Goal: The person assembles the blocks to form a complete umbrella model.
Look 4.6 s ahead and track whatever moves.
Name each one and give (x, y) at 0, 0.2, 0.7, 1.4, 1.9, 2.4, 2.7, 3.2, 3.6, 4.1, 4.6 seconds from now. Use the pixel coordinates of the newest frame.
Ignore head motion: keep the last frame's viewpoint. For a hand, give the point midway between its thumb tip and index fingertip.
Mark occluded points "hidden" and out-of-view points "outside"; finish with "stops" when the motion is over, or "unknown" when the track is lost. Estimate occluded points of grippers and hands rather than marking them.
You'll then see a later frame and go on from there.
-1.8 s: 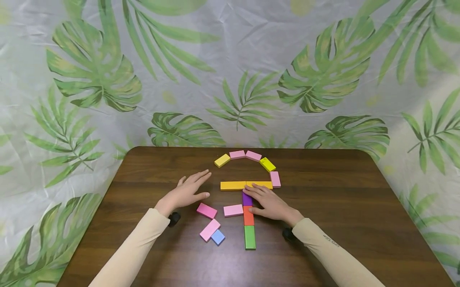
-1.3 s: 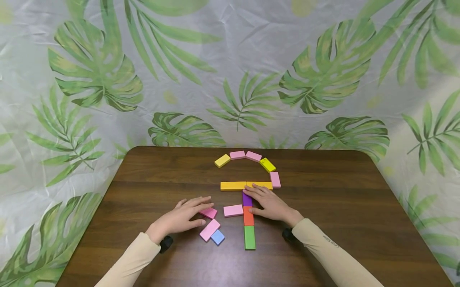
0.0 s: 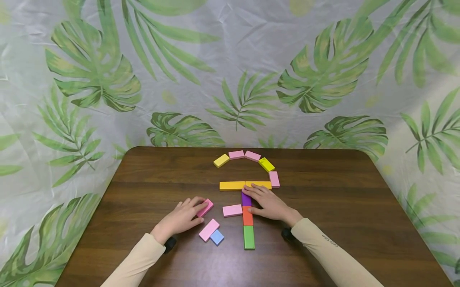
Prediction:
dark pink rectangular block: (205, 208) (205, 209) (205, 207) (211, 186) (214, 179) stops
left hand: (210, 211) (210, 210) (213, 205) (218, 186) (221, 178) (222, 174) (220, 169) (221, 170) (221, 171) stops

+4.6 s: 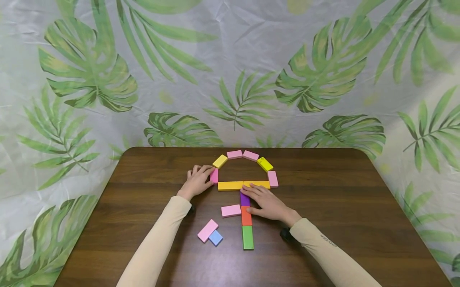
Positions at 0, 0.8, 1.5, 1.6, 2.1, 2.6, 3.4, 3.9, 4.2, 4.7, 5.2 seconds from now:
light pink rectangular block: (231, 210) (231, 210) (231, 210) (231, 210) (231, 210) (231, 211) (231, 211) (229, 212) (228, 214) (226, 223) (229, 245)
left hand: (218, 174) (216, 178) (216, 193) (217, 196) (226, 214) (231, 215) (235, 211) (232, 210) (230, 212) (227, 221) (230, 241)

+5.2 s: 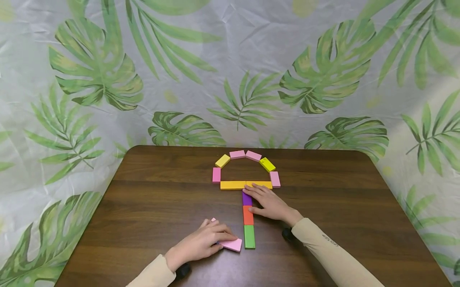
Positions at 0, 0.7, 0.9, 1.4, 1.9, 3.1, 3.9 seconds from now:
light pink rectangular block: (231, 244) (235, 258) (236, 258) stops
light pink rectangular block: (213, 221) (213, 221) (213, 221) (213, 221) (213, 221) (213, 221) (211, 230)
left hand: (232, 240) (238, 258) (240, 260) (243, 262) (244, 261) (241, 261) (223, 235)

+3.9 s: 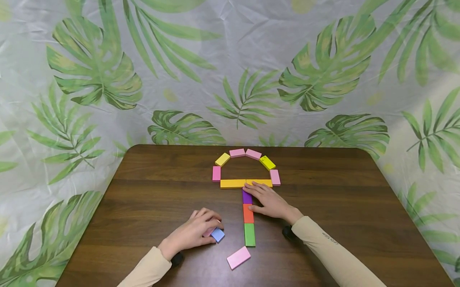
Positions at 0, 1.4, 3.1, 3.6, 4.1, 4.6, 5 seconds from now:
light pink rectangular block: (209, 229) (203, 235) (213, 246) (218, 249) stops
left hand: (223, 234) (208, 235) (219, 252) (223, 253) (226, 254) (230, 257) (231, 254)

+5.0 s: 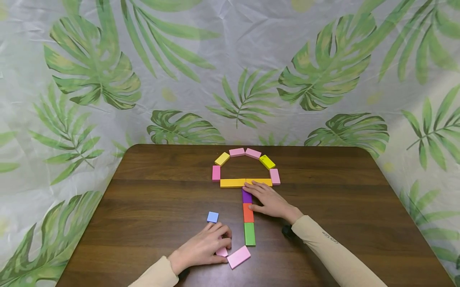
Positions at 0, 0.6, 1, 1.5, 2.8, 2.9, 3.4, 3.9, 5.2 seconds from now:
small blue square block: (213, 217) (213, 217) (213, 217) (213, 217) (215, 226) stops
left hand: (231, 253) (229, 254) (227, 255) (225, 244) (219, 226) (219, 227) (221, 232) (220, 233) (245, 262)

